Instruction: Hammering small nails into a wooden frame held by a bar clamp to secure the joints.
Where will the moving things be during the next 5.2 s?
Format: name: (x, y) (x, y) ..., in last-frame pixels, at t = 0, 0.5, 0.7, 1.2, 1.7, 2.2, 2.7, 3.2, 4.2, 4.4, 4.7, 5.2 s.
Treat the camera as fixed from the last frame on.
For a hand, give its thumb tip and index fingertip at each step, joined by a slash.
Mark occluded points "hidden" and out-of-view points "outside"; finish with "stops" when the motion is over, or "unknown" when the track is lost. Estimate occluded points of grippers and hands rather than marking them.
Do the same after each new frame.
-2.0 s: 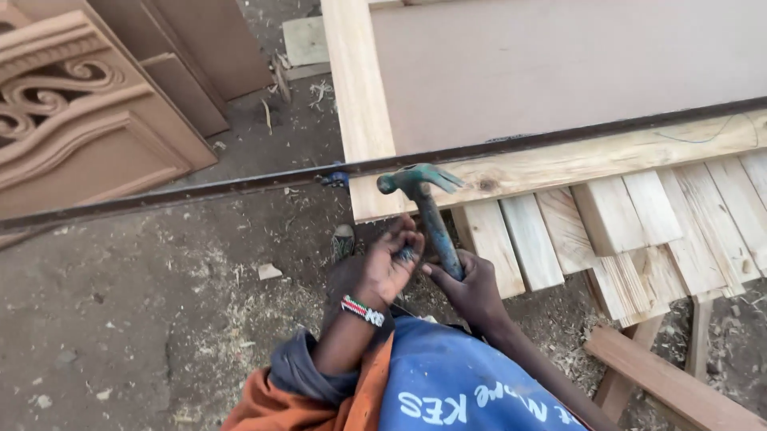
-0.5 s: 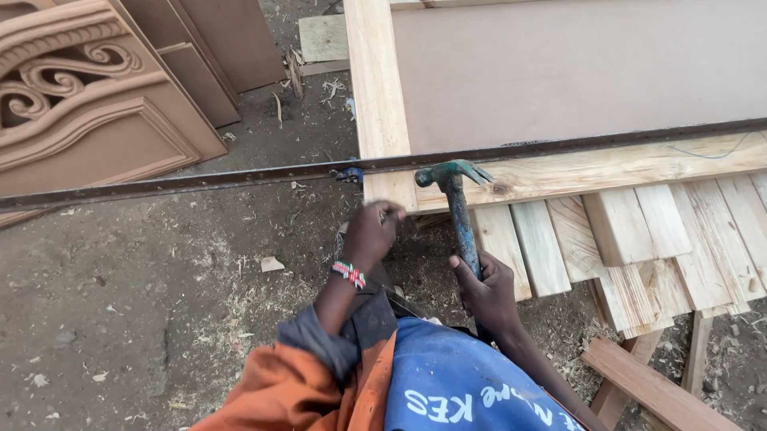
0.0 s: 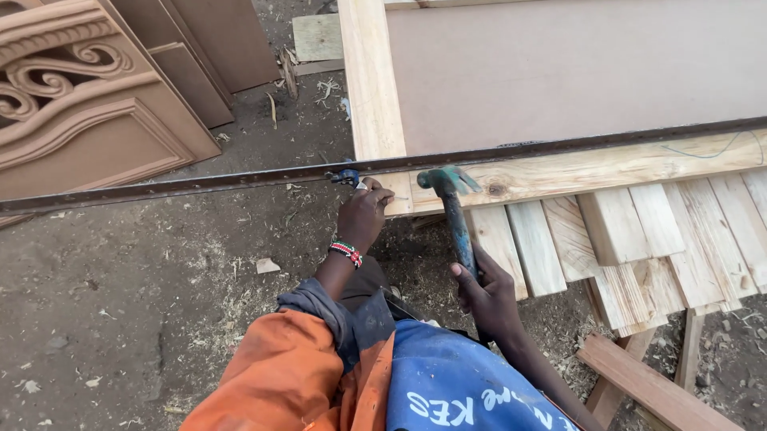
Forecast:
green claw hammer: (455, 219) (438, 217) (439, 219) (438, 217) (462, 204) (464, 221) (460, 225) (460, 229) (460, 224) (457, 215) (453, 207) (449, 202)
small steel nail: (399, 199) (400, 198) (400, 198) (401, 196) (399, 196) (394, 192) (400, 188) (402, 186) (405, 183) (406, 184) (407, 185) hidden
left hand: (389, 198)/(392, 199) (388, 200)/(391, 199) (389, 199)/(392, 198) (389, 200)/(391, 200) (388, 201)/(392, 201) (386, 197)/(388, 196) (396, 198)/(392, 192) (389, 187)/(396, 182) (403, 188)/(407, 189) stops
right hand: (456, 267)/(461, 251) (454, 263)/(455, 236) (452, 264)/(454, 236) (452, 261)/(453, 234) (469, 262)/(475, 234) (473, 266)/(477, 242) (470, 271)/(475, 246) (469, 271)/(475, 246) (472, 267)/(478, 240) (471, 258)/(476, 229) (467, 250)/(470, 221) (460, 247)/(462, 218)

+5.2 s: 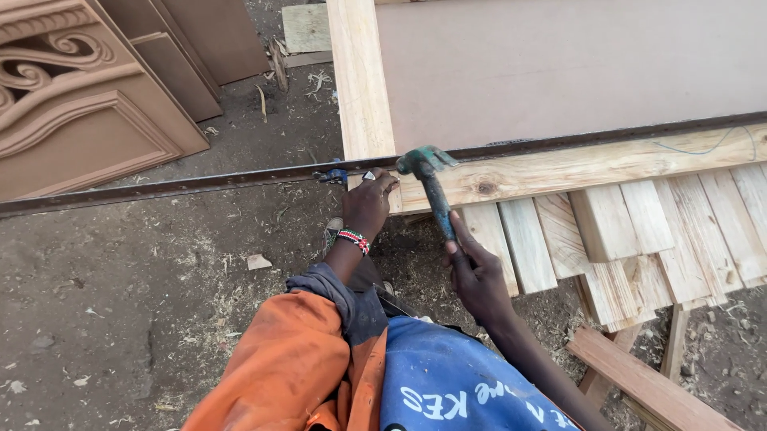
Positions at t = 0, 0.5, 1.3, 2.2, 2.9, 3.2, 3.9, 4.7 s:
green claw hammer: (437, 201) (432, 198) (433, 200) (434, 201) (423, 203) (429, 199) (429, 208) (422, 201)
left hand: (391, 184)/(396, 185) (388, 187)/(394, 185) (373, 173)/(379, 168) stops
right hand: (449, 247)/(450, 217) (447, 245)/(447, 215) (451, 250)/(453, 221) (442, 255)/(443, 224) (438, 252)/(437, 223) (443, 251)/(443, 220) (442, 251)/(441, 222) (442, 238)/(435, 208)

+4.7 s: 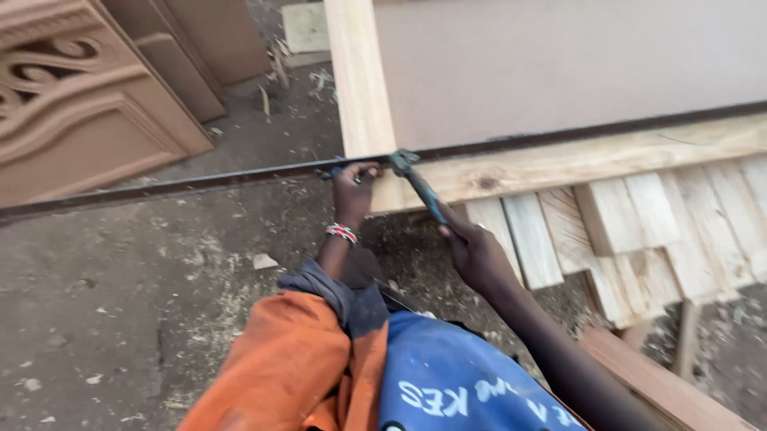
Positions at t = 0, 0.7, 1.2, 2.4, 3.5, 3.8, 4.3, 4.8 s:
green claw hammer: (425, 194) (428, 192) (453, 223) (470, 230) (469, 224) (465, 230) (448, 220) (433, 202)
bunch of small nails: (358, 178) (363, 179) (378, 225) (439, 265) hidden hidden hidden hidden
left hand: (375, 169)/(381, 164) (375, 170)/(381, 166) (374, 202)/(383, 217) (434, 238)/(443, 252) (388, 188)/(391, 187) (380, 187)/(384, 183) stops
right hand: (446, 231)/(439, 201) (444, 237)/(440, 208) (434, 265)/(446, 278) (448, 270)/(456, 286) (464, 268)/(467, 273) (463, 273)/(466, 264) (458, 263)/(466, 233) (443, 246)/(444, 217)

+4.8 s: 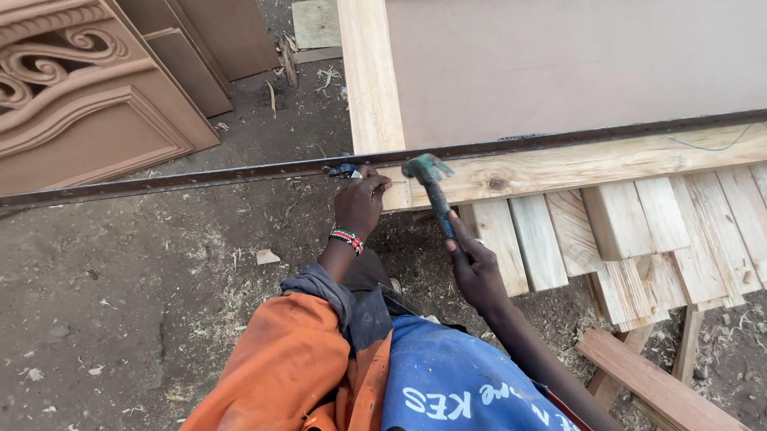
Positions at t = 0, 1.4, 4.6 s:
green claw hammer: (439, 201) (508, 241) hidden
small steel nail: (394, 182) hidden (511, 328)
left hand: (387, 185)/(388, 185) (379, 181)/(379, 182) (521, 320)/(519, 323)
right hand: (448, 245)/(449, 216) (511, 289)/(523, 261) unknown

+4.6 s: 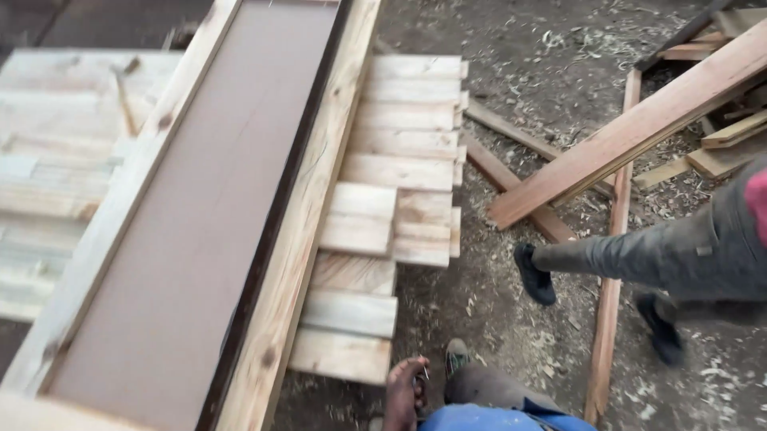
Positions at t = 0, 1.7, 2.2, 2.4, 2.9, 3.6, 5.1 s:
green claw hammer: hidden (572, 184) (558, 121) (552, 92) (539, 34) outside outside
bunch of small nails: hidden hidden (421, 35) outside (367, 6) (371, 12) (377, 9)
small steel nail: (425, 372) (481, 101) (413, 21) outside outside stops
left hand: (422, 359)/(425, 360) (474, 95)/(473, 100) (417, 23)/(418, 26) outside outside outside/(367, 2) (374, 1)/outside

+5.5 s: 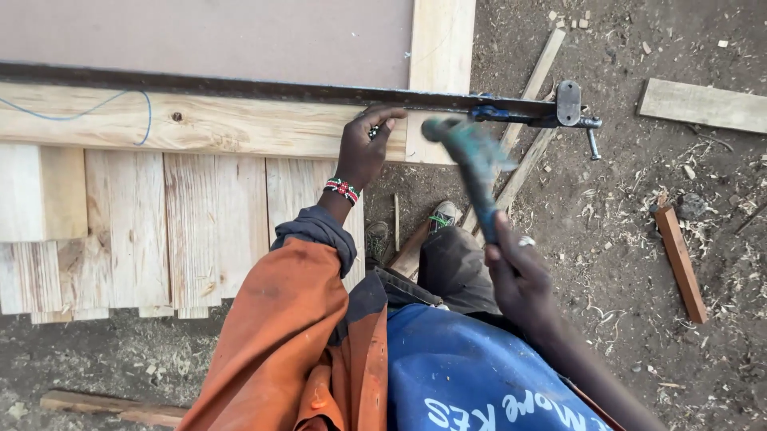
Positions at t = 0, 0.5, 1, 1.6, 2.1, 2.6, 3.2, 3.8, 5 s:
green claw hammer: (479, 186) (456, 182) (471, 169) (453, 181) (468, 188) (445, 189) (470, 174) (467, 183) (455, 185)
bunch of small nails: (374, 132) (369, 126) (366, 126) (369, 124) (397, 175) (427, 228) (412, 231) hidden hidden
small steel nail: hidden hidden hidden hidden hidden hidden (450, 228) (402, 149) (406, 150)
left hand: (390, 117)/(406, 112) (384, 114)/(400, 107) (381, 116)/(396, 109) (382, 113)/(397, 104) (377, 136)/(379, 132) (426, 200)/(427, 186) (444, 230)/(448, 229) (394, 142)/(393, 145) (398, 145)/(394, 149)
right hand: (492, 252)/(499, 222) (471, 236)/(475, 208) (486, 229)/(486, 200) (469, 232)/(469, 204) (452, 234)/(469, 255) (437, 238)/(444, 242) (459, 225)/(465, 243) (475, 234)/(488, 192) (468, 229)/(470, 203)

